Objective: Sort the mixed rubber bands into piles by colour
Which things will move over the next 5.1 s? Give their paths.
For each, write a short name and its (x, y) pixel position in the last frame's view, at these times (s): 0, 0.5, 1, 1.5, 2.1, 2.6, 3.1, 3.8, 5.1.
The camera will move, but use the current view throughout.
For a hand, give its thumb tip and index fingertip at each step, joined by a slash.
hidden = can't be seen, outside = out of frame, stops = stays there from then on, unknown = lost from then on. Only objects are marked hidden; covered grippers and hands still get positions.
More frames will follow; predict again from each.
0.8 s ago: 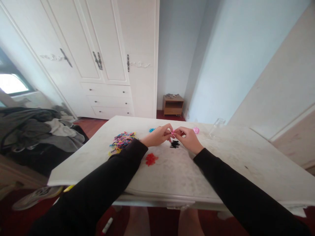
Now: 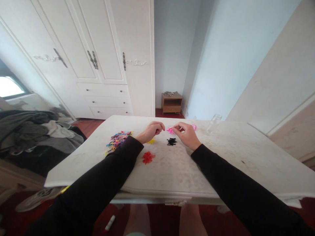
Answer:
left hand: (161, 130)/(163, 131) (162, 131)/(159, 130) (166, 125)/(168, 131) (171, 129)/(168, 136) (170, 129)/(172, 134) (172, 130)/(174, 135) (170, 131)/(173, 133) (171, 131)/(172, 131) (168, 128)/(166, 130)
right hand: (173, 128)/(173, 130) (173, 129)/(172, 131) (173, 128)/(173, 131) (170, 130)/(171, 132) (166, 137)/(169, 138) (169, 136)/(170, 139) (169, 134)/(169, 135) (168, 133)/(169, 136) (174, 127)/(175, 130)

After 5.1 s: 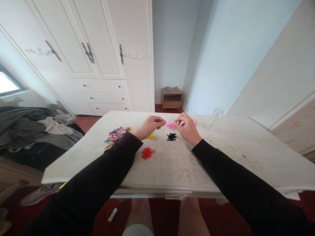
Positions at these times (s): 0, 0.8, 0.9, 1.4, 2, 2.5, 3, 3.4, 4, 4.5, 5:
red rubber band: (170, 123) (170, 117) (170, 117) (173, 123) (171, 123) (170, 122) (169, 120) (169, 117) (169, 118) (176, 117) (151, 147)
left hand: (167, 123)/(165, 125) (160, 118)/(158, 119) (159, 116)/(158, 118) (163, 124)/(167, 120) (167, 131)/(170, 122) (169, 127)/(168, 126) (165, 122)/(163, 123) (162, 119)/(160, 120) (158, 118)/(158, 119) (156, 117)/(155, 118) (158, 113)/(162, 116)
right hand: (174, 122)/(175, 125) (181, 118)/(181, 120) (180, 119)/(181, 121) (175, 124)/(176, 125) (166, 129)/(167, 129) (172, 123)/(173, 124) (175, 120)/(176, 122) (179, 117)/(180, 119) (178, 117)/(179, 120) (179, 117)/(180, 120) (153, 146)/(153, 148)

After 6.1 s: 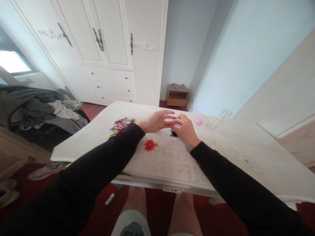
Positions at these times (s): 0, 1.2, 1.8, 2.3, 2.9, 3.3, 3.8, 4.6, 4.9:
black rubber band: (172, 123) (173, 119) (174, 119) (174, 119) (176, 115) (174, 113) (184, 114) (180, 126) (177, 129)
left hand: (171, 114)/(175, 114) (172, 121)/(171, 121) (174, 121)/(171, 121) (172, 120)/(170, 121) (164, 114)/(163, 115) (161, 113)/(161, 114) stops
right hand: (171, 125)/(170, 126) (176, 122)/(176, 123) (176, 121)/(177, 123) (176, 120)/(177, 123) (187, 115)/(188, 117) (187, 115)/(187, 117) (187, 116)/(188, 118) (182, 127)/(180, 128) (180, 130)/(174, 129)

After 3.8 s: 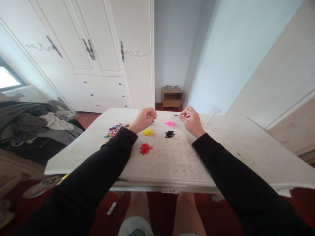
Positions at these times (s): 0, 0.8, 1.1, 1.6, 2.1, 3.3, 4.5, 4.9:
black rubber band: (176, 115) (174, 127) (172, 130) (171, 126) (172, 128) (172, 130) stops
left hand: (156, 117)/(155, 119) (156, 118)/(155, 119) (154, 117)/(153, 118) (129, 105)/(129, 108) (117, 128)/(115, 128) (116, 126)/(114, 128) (113, 124)/(114, 125) (104, 134)/(101, 132)
right hand: (179, 117)/(180, 119) (176, 127)/(174, 129) (174, 131)/(169, 131) (174, 127)/(172, 127) (175, 128)/(171, 129) (174, 130)/(171, 132) stops

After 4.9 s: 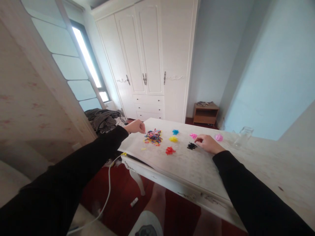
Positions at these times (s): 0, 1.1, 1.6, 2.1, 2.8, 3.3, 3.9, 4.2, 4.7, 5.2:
black rubber band: (194, 142) (189, 149) stops
yellow rubber band: hidden (175, 140) (189, 137) (188, 134) (187, 132) (189, 133) (190, 132) (190, 132) (191, 127) (191, 128)
left hand: (145, 133)/(144, 132) (177, 138)/(175, 138) (190, 140)/(187, 138) (188, 136)/(188, 134) (187, 130)/(185, 131) (189, 134)/(188, 133) (190, 133)/(188, 134) (189, 133)/(187, 134) (182, 125)/(181, 126) (183, 127)/(182, 128)
right hand: (197, 142)/(195, 143) (195, 138)/(193, 139) (190, 139)/(189, 140) (188, 135)/(188, 137) (191, 133)/(191, 134) (191, 133)/(191, 134) (191, 133)/(192, 135) (191, 133)/(192, 135) (203, 128)/(204, 131) (200, 129)/(201, 132)

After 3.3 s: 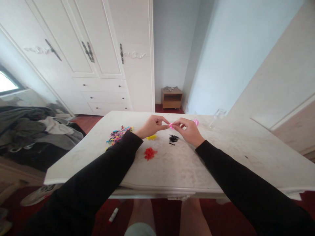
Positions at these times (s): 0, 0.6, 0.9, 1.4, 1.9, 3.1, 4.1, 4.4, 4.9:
yellow rubber band: (170, 125) (170, 125) (171, 125) (171, 118) (171, 119) (153, 131) hidden hidden hidden
left hand: (171, 127)/(168, 126) (172, 127)/(169, 127) (171, 126)/(168, 128) (160, 117)/(158, 118) (162, 119)/(160, 121) (154, 131)/(151, 133) (167, 134)/(173, 127) (170, 137)/(175, 128) (171, 139)/(174, 131)
right hand: (172, 125)/(172, 127) (173, 125)/(173, 127) (172, 125)/(174, 128) (184, 117)/(185, 120) (182, 119)/(182, 122) (178, 125)/(178, 127) (170, 130)/(172, 131) (167, 133)/(168, 133) (166, 135)/(168, 137)

